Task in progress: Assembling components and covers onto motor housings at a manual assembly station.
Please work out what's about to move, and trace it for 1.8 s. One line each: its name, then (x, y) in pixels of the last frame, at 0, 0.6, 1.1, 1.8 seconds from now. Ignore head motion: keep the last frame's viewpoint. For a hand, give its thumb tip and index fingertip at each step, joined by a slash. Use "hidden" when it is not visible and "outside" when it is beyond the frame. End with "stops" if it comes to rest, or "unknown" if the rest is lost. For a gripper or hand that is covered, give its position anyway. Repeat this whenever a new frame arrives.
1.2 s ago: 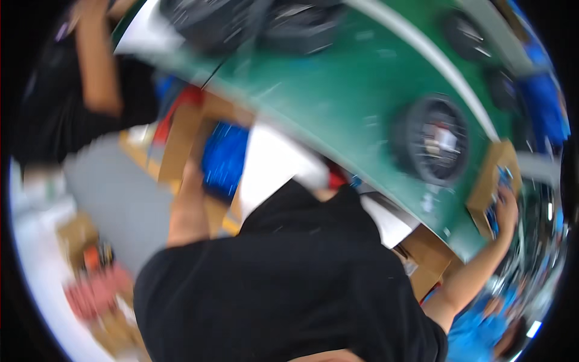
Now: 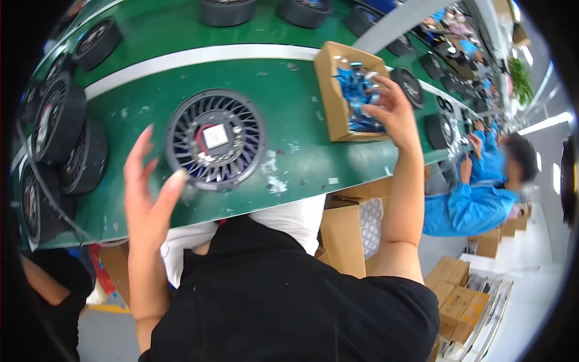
round blue cap: hidden (223, 131) (221, 151) (220, 148)
black round vaned motor housing: (215, 138) (208, 152) stops
left hand: (177, 173)/(150, 132) (193, 171)/(173, 137) (193, 169)/(176, 133) (204, 155)/(204, 129)
right hand: (371, 109)/(375, 94) (229, 153)/(226, 125) (232, 169)/(219, 144) (236, 162)/(220, 142)

